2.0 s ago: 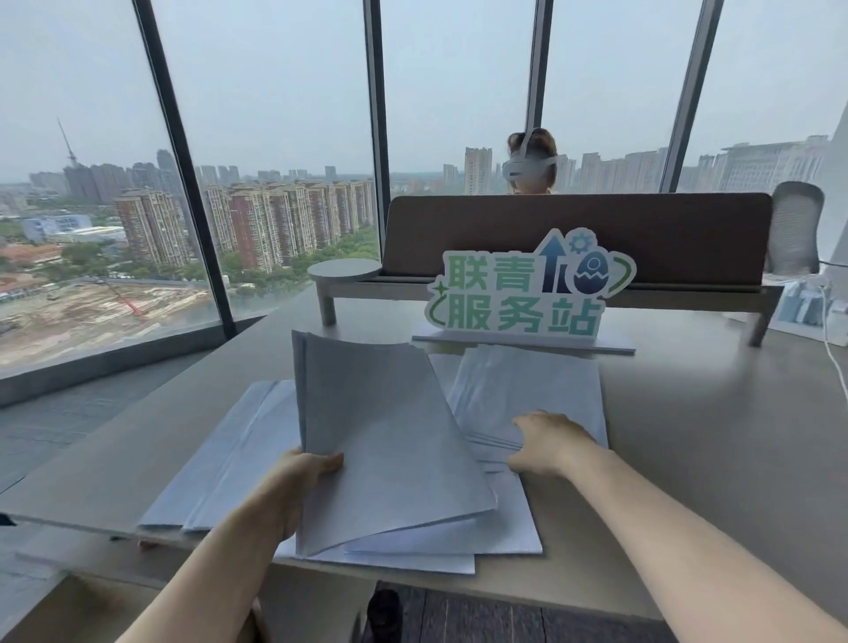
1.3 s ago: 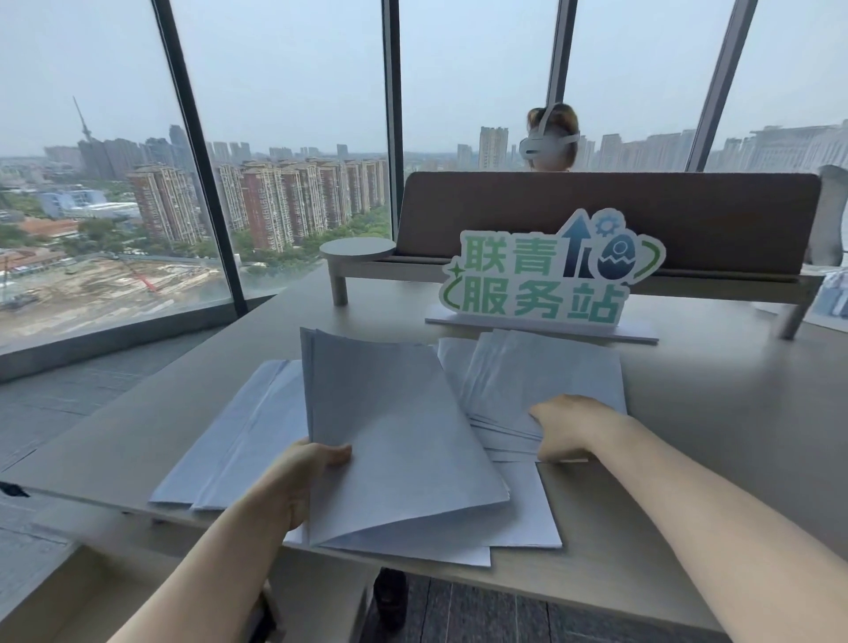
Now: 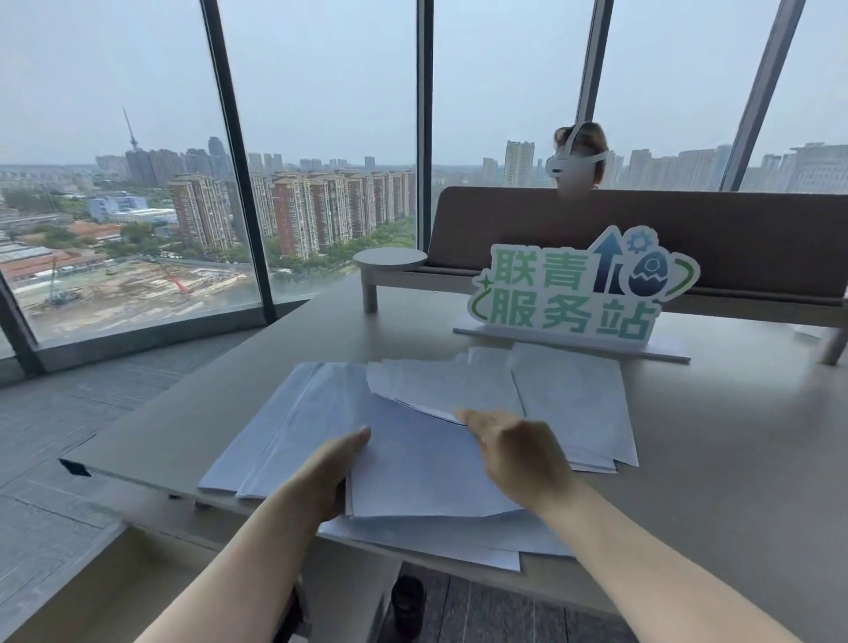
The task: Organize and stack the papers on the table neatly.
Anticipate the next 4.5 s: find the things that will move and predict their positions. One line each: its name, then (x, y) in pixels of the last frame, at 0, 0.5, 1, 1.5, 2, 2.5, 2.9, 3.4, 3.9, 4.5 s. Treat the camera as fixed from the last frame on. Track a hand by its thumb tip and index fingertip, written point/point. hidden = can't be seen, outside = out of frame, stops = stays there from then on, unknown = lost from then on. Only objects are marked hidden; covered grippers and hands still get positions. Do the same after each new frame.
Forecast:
stack of white paper: (417, 467) (422, 465) (430, 430) (474, 341) (461, 362) (540, 395) (651, 436) (736, 488) (766, 505) (780, 504)
bunch of blank white sheets: (444, 391) (417, 429) hidden hidden hidden hidden hidden hidden hidden hidden
bunch of blank white sheets: (563, 404) (563, 404) (563, 404) (563, 404) (563, 404) (563, 404) (563, 404) (563, 404) (563, 404) (585, 397)
left hand: (369, 431)/(379, 449) (391, 444)/(385, 458) (399, 455)/(384, 427) (425, 382)/(416, 375) (412, 401)/(407, 384) (491, 413)/(488, 395) (526, 434)/(522, 414) (581, 475)/(573, 423) (592, 459)/(579, 423) (497, 422)/(481, 400)
right hand: (490, 450)/(460, 419) (468, 478)/(427, 470) (487, 433)/(506, 395) (532, 353)/(533, 351) (507, 400)/(504, 388) (595, 411)/(592, 399) (704, 449)/(706, 434) (812, 511)/(814, 498) outside (605, 466)/(600, 432)

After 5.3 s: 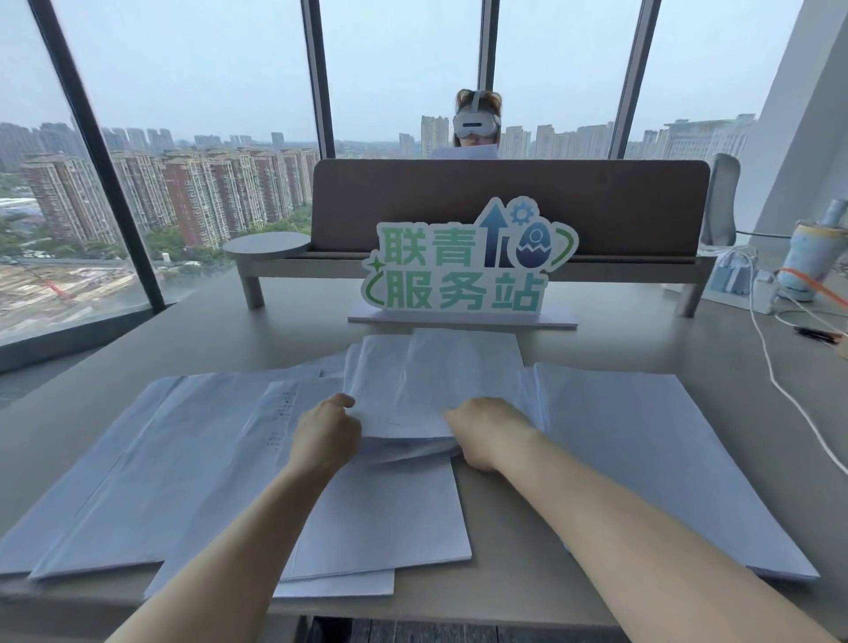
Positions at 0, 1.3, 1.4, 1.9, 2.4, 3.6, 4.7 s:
bunch of blank white sheets: (431, 391) (325, 488) (317, 504) hidden hidden hidden hidden
left hand: (336, 426)/(349, 399) (322, 460)/(321, 443) (338, 446)/(334, 434) (351, 452)/(343, 428) (321, 448)/(323, 438) (302, 430)/(295, 413) (462, 421)/(456, 404)
right hand: (479, 429)/(465, 426) (453, 449)/(470, 413) (446, 454)/(458, 408) (441, 415)/(480, 380) (467, 425)/(464, 413) (425, 436)/(420, 435) (594, 413)/(588, 415)

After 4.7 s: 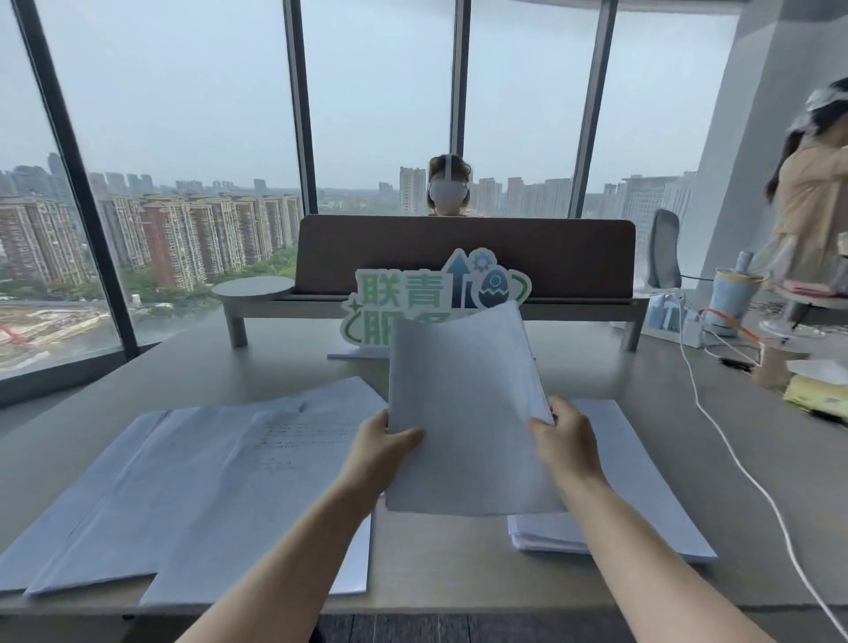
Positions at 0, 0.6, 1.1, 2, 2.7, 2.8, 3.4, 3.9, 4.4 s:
bunch of blank white sheets: (466, 418) (572, 460) hidden hidden hidden hidden hidden hidden hidden
bunch of sheets with printed page: (265, 497) (265, 497) (265, 497) (295, 498) (229, 480) (212, 480) (192, 500) (216, 447) (255, 393)
left hand: (427, 437)/(423, 423) (521, 466)/(522, 456) (485, 458)/(472, 441) (240, 493)/(220, 465) (150, 492)/(154, 464) (135, 493)/(141, 465) (118, 510)/(101, 497) (145, 468)/(129, 465) (215, 436)/(209, 430)
right hand: (538, 428)/(533, 430) (631, 464)/(626, 458) (554, 453)/(563, 418) (360, 464)/(365, 471) (287, 480)/(284, 464) (278, 477)/(272, 467) (269, 477)/(266, 477) (286, 467)/(288, 467) (333, 413)/(329, 396)

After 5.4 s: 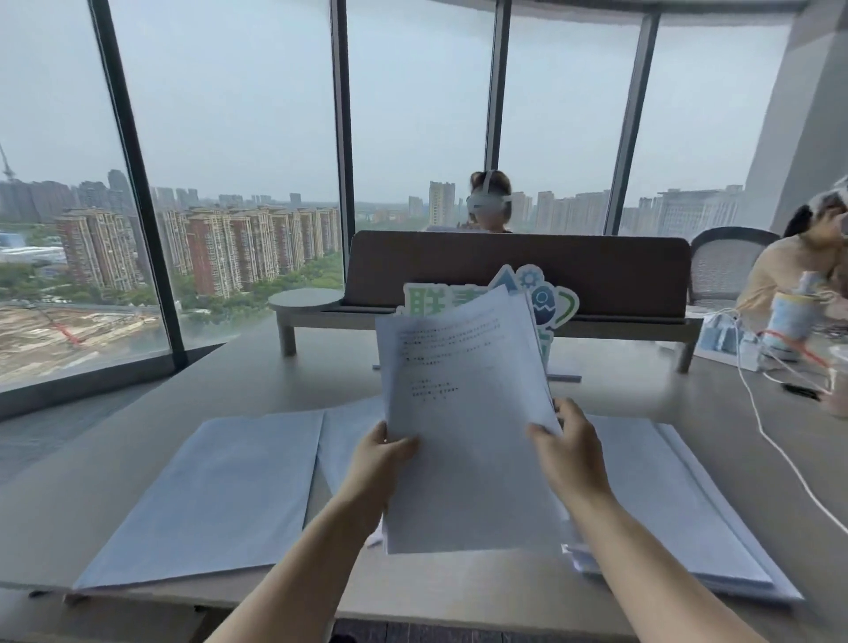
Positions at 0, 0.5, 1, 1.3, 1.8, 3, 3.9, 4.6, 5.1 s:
bunch of sheets with printed page: (466, 424) (604, 450) (635, 481) (623, 478) stops
thin bunch of white sheets: (219, 493) (219, 493) (219, 493) (219, 493) (219, 493) (210, 489) (338, 479) (350, 480) (355, 420)
thin bunch of white sheets: (347, 444) (347, 444) (347, 444) (347, 444) (347, 444) (380, 455) (430, 454) (436, 459) (445, 384)
left hand: (421, 451)/(424, 429) (538, 472)/(540, 458) (577, 488)/(567, 481) (545, 473)/(532, 463) (401, 472)/(395, 453) (249, 495)/(257, 486) (399, 480)/(390, 491) (379, 489)/(396, 477) (314, 459)/(306, 464)
right hand: (537, 430)/(531, 416) (663, 459)/(657, 446) (689, 493)/(691, 482) (637, 464)/(643, 436) (448, 476)/(475, 454) (435, 481)/(441, 472) (419, 464)/(420, 493) (433, 510)/(438, 491) (428, 469)/(430, 458)

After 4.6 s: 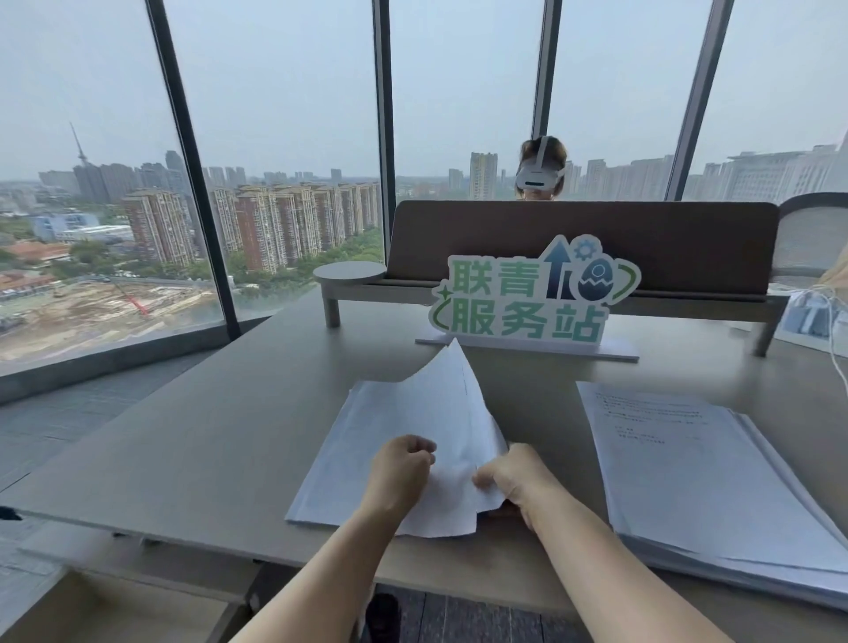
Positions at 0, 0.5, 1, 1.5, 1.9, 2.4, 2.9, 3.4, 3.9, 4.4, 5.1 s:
stack of white paper: (709, 480) (709, 480) (709, 480) (709, 480) (709, 480) (709, 480) (704, 491) (662, 506) (640, 503) (607, 423) (582, 367)
thin bunch of white sheets: (391, 451) (396, 393) (425, 355) (459, 377) (585, 411) (679, 481) hidden hidden hidden hidden hidden
thin bunch of white sheets: (484, 437) (495, 359) hidden hidden hidden hidden hidden hidden hidden hidden hidden
left hand: (422, 463)/(440, 452) (358, 431)/(350, 434) (362, 411)/(356, 408) (413, 432)/(413, 423) (532, 443)/(539, 427) (631, 478)/(626, 474) (636, 474)/(613, 473) (603, 476)/(586, 479) (584, 461)/(568, 463) (541, 425)/(531, 397) (532, 385)/(520, 371)
right hand: (478, 488)/(482, 469) (474, 446)/(475, 435) (491, 404)/(500, 405) (497, 413)/(512, 430) (660, 412)/(657, 397) (759, 467)/(753, 462) (780, 484)/(792, 484) (723, 478)/(741, 482) (678, 484)/(692, 477) (668, 408)/(676, 381) (636, 372)/(638, 355)

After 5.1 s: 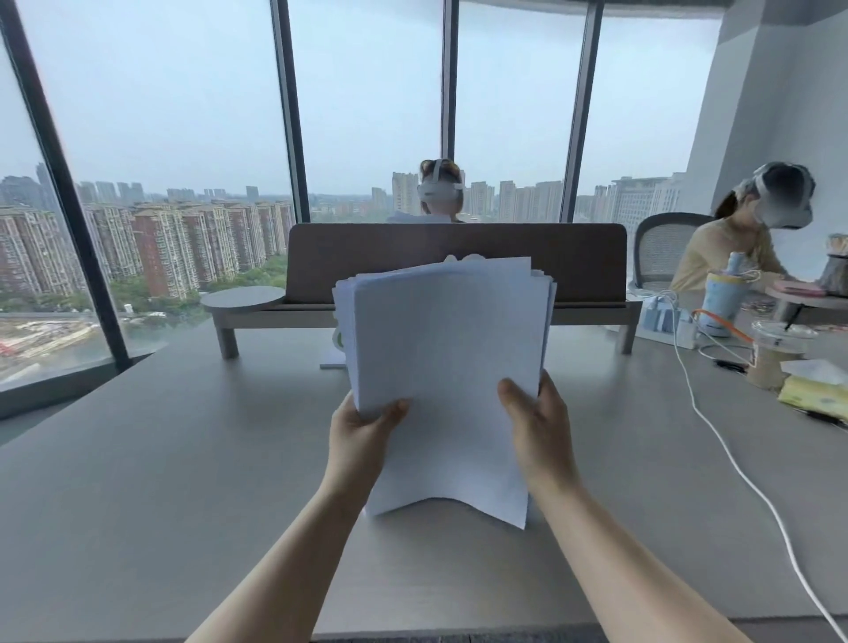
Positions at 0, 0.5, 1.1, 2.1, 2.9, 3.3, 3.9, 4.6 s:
stack of white paper: (447, 384) (436, 388) (429, 398) (452, 344) (451, 450) (442, 419) (422, 437) (413, 440)
left hand: (409, 405)/(398, 392) (395, 403)/(368, 373) (396, 416)/(376, 394) (372, 369)/(351, 373) (349, 388)/(310, 339) (354, 398)/(340, 384) (351, 440)/(333, 414) (348, 422)/(331, 404)
right hand: (500, 383)/(500, 368) (495, 406)/(497, 400) (486, 417)/(489, 409) (535, 357)/(608, 314) (525, 418)/(526, 397) (526, 393)/(530, 380) (530, 421)/(527, 422) (554, 351)/(538, 351)

